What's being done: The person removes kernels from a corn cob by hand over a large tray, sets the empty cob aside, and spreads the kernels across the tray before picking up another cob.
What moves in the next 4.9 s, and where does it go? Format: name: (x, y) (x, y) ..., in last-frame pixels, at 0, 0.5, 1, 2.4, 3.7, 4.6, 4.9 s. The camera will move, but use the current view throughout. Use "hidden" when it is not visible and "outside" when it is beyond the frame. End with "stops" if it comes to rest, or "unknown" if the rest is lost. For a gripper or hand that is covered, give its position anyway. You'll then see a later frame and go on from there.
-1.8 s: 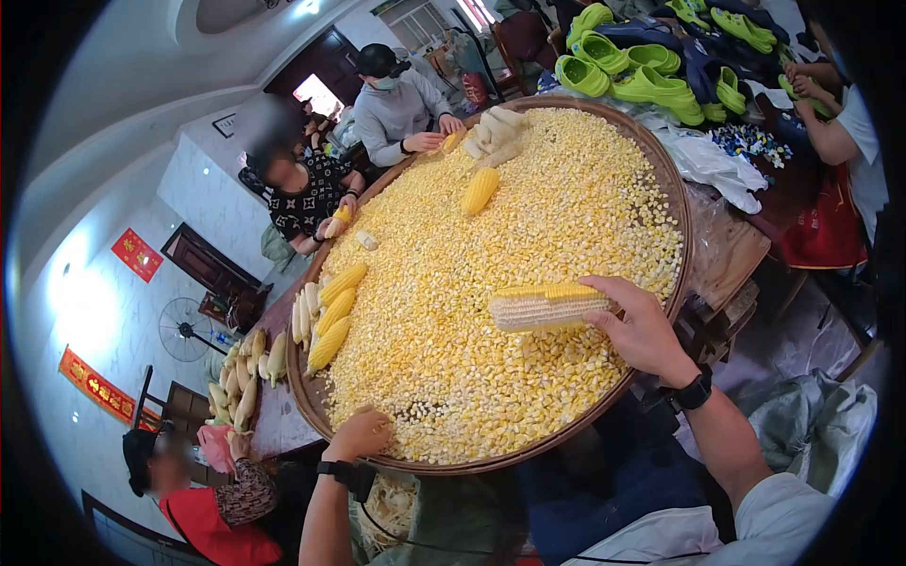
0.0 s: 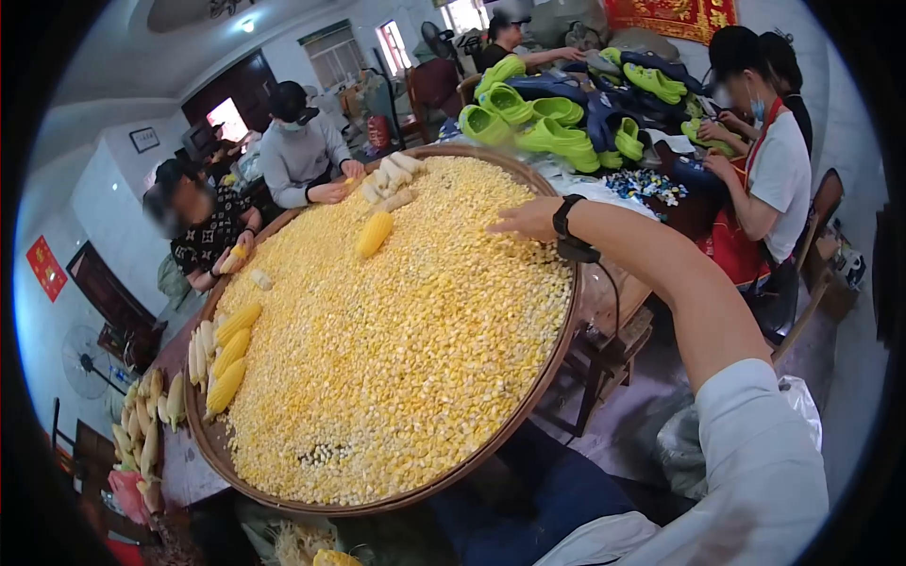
partly shelled corn cob: hidden hidden (361, 540) (434, 424) stops

